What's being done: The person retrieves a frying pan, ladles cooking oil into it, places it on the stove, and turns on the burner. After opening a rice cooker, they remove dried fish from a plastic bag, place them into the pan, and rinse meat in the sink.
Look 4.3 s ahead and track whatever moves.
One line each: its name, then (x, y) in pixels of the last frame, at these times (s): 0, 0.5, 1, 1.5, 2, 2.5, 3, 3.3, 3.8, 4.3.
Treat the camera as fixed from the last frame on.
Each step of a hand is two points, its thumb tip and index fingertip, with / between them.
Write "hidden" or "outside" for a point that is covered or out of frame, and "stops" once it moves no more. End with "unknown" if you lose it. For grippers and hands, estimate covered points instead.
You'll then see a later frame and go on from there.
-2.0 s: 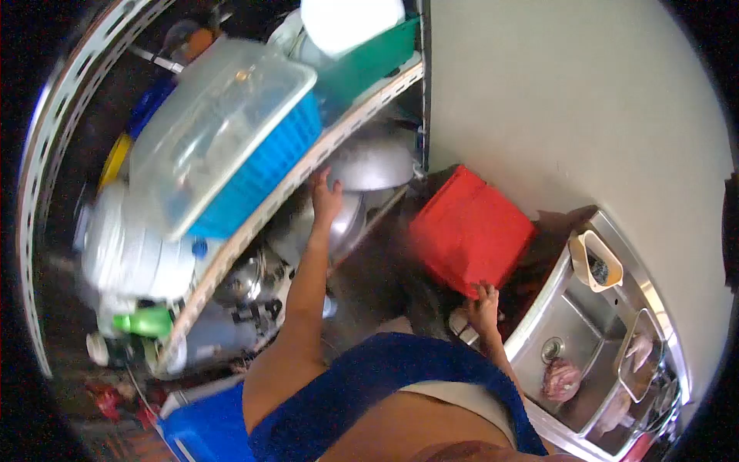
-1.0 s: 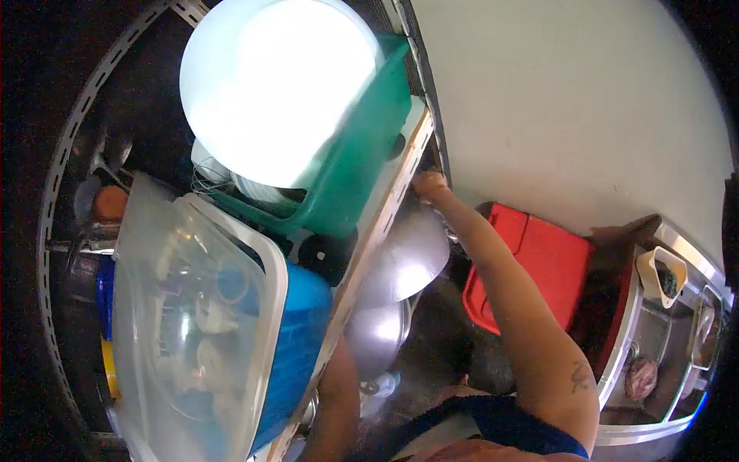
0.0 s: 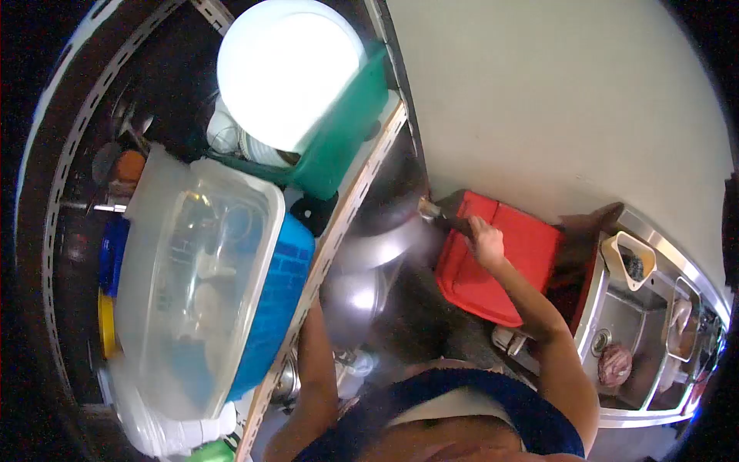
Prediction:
large black frying pan: (381, 199) (472, 265) (597, 284) (627, 302) (610, 290) (613, 291) (614, 293) (609, 294) (592, 284) (578, 280)
black pan with round molds and wooden handle: hidden hidden (463, 272) (527, 287) (499, 270) (512, 266) (510, 261) (467, 252) (372, 214) (372, 201)
right hand: (467, 235)/(470, 220) (555, 341)/(563, 326) (594, 388)/(603, 381) (598, 402)/(607, 397) (587, 394)/(596, 388) (583, 395)/(592, 389) (583, 396)/(590, 391) (579, 396)/(586, 391) (567, 389)/(575, 384) (558, 387)/(566, 382)

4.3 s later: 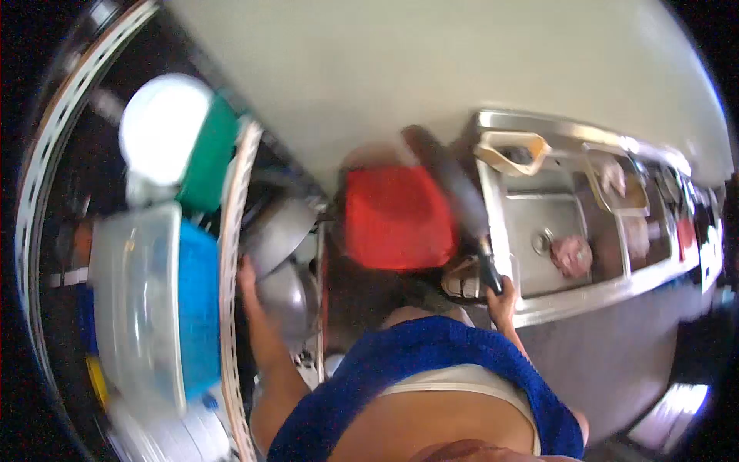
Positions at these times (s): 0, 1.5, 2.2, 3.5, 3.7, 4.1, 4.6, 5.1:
large black frying pan: (448, 185) (680, 277) (651, 374) (694, 289) (693, 284) (694, 275) (695, 271) (697, 266)
left hand: (245, 250)/(240, 248) (485, 220)/(474, 202) (639, 299)/(652, 289) (684, 260)/(684, 256) (682, 213)/(679, 208) (653, 188)/(648, 187) stops
right hand: (490, 284)/(497, 276) (614, 356)/(619, 353) (606, 407)/(606, 409) (679, 334)/(679, 334) (679, 332)/(680, 333) (678, 321)/(679, 321) (681, 311)/(682, 311) (684, 305)/(685, 306)

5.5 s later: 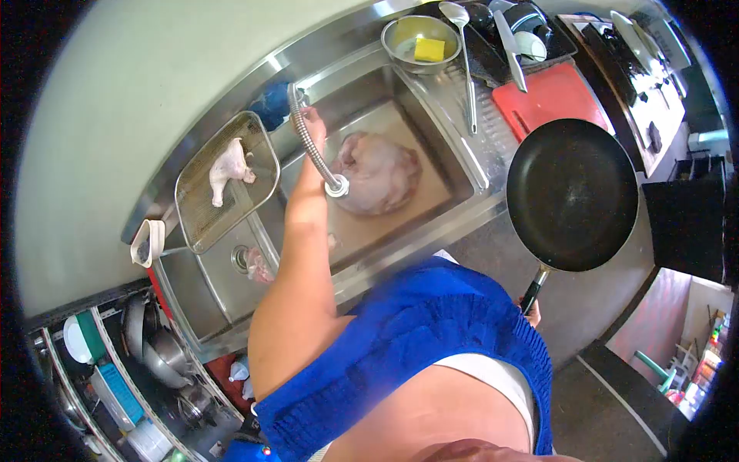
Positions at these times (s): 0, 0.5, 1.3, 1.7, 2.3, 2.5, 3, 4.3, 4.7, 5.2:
large black frying pan: (572, 195) (599, 203) (662, 266) (676, 271) (695, 241) (699, 222) (708, 153) (679, 64) stops
left hand: (315, 105)/(309, 106) (286, 110)/(300, 109) (651, 198)/(652, 180) (672, 190)/(673, 178) (663, 148)/(667, 138) (666, 143)/(668, 137) (677, 138)/(673, 132) (687, 140)/(683, 137) (685, 138)/(681, 136) (680, 123)/(676, 118)
right hand: (516, 299)/(521, 298) (536, 302)/(540, 302) (613, 317)/(614, 318) (636, 304)/(637, 306) (669, 265)/(669, 267) (678, 248)/(679, 249) (699, 186)/(700, 187) (685, 86)/(684, 87) (681, 84)/(680, 85) (679, 89)/(674, 90)

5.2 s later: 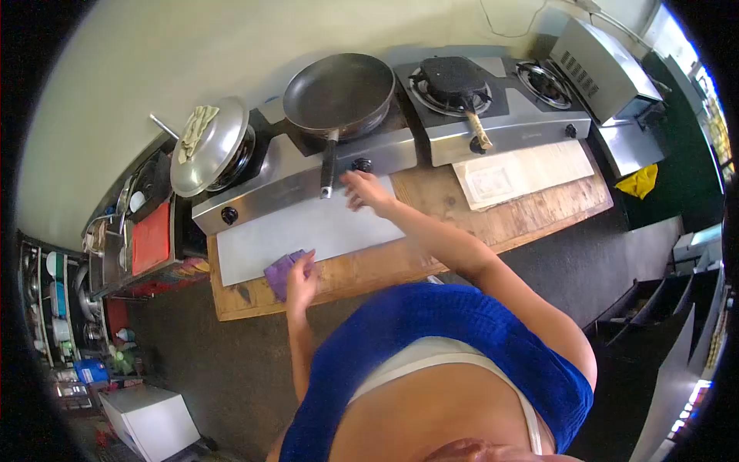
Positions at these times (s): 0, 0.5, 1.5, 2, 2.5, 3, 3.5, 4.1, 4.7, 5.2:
large black frying pan: (338, 95) (358, 93) (684, 192) (702, 221) (712, 230) (717, 228) (722, 238) (724, 242) hidden hidden
left hand: (315, 260)/(311, 249) (338, 146)/(353, 148) (661, 204)/(660, 211) (685, 212)/(684, 217) (700, 222)/(699, 225) (709, 220)/(708, 223) (715, 230)/(713, 233) (718, 234)/(718, 237) (726, 229)/(725, 231) unknown
right hand: (347, 170)/(343, 177) (467, 268)/(464, 259) (617, 300)/(617, 298) (638, 304)/(636, 307) (669, 290)/(668, 293) (715, 248)/(715, 248) unknown

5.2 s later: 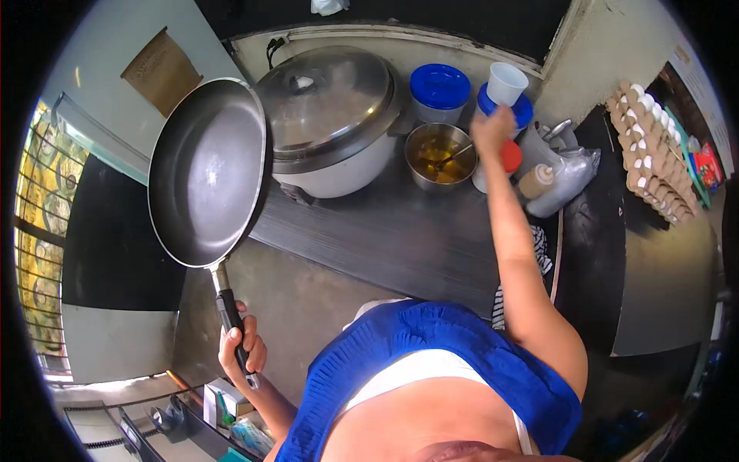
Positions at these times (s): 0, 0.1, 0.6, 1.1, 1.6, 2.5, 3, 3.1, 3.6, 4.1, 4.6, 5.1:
large black frying pan: (209, 173) (230, 167) (359, 206) (393, 234) (405, 238) (408, 223) (408, 218) (409, 218) (408, 220) (400, 236) (415, 257) (488, 303)
metal ladle with black handle: (456, 154) (456, 154) (455, 139) (462, 138) (473, 135) (475, 168) (461, 178) (454, 189) (480, 134) (456, 154) (467, 173) (467, 173)
left hand: (231, 327)/(239, 303) (240, 334)/(251, 310) (309, 367)/(323, 347) (330, 362)/(341, 349) (342, 338)/(351, 331) (349, 315)/(360, 308) (347, 311)/(358, 302) (347, 311)/(358, 302) (348, 316)/(357, 306) (330, 326)/(339, 318) (331, 338)/(342, 328) (385, 360)/(393, 351)
right hand: (479, 108)/(499, 98) (500, 116)/(522, 112) (457, 120)/(462, 115) (465, 106)/(476, 101) (478, 95)/(494, 95) (508, 160)/(518, 156) (499, 220)/(506, 214) (489, 232)/(493, 230) (526, 136)/(526, 135) (461, 152)/(465, 146) (488, 183)/(496, 180) (555, 311)/(561, 305)

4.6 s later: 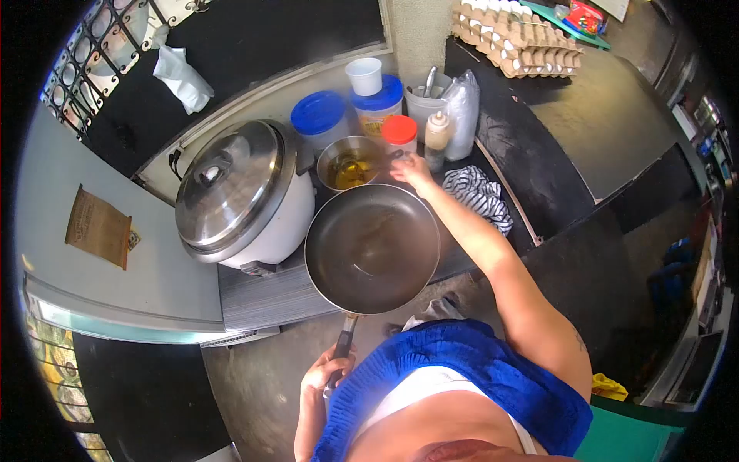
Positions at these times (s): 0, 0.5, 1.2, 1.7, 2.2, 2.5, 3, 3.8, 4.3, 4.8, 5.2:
large black frying pan: (372, 249) (457, 244) (523, 303) (582, 313) (650, 268) (669, 253) (690, 230) (708, 217) (713, 212) (716, 211) (722, 216)
left hand: (349, 359)/(354, 346) (404, 345)/(409, 336) (430, 340)/(435, 336) (509, 326)/(509, 327) (611, 284)/(608, 286) (640, 263)/(638, 265) (671, 230)/(669, 233) (700, 225)/(698, 228) (705, 218)/(704, 219) (711, 218)/(710, 220) (716, 218)/(715, 219)
right hand: (393, 157)/(399, 151) (521, 211)/(521, 203) (562, 338)/(565, 333) (539, 366)/(540, 364) (564, 332)/(561, 337) (582, 334)/(576, 336) (602, 337)/(598, 339) (667, 308)/(665, 313) (692, 245)/(690, 246) (697, 251)/(695, 252) (704, 248)/(702, 249)

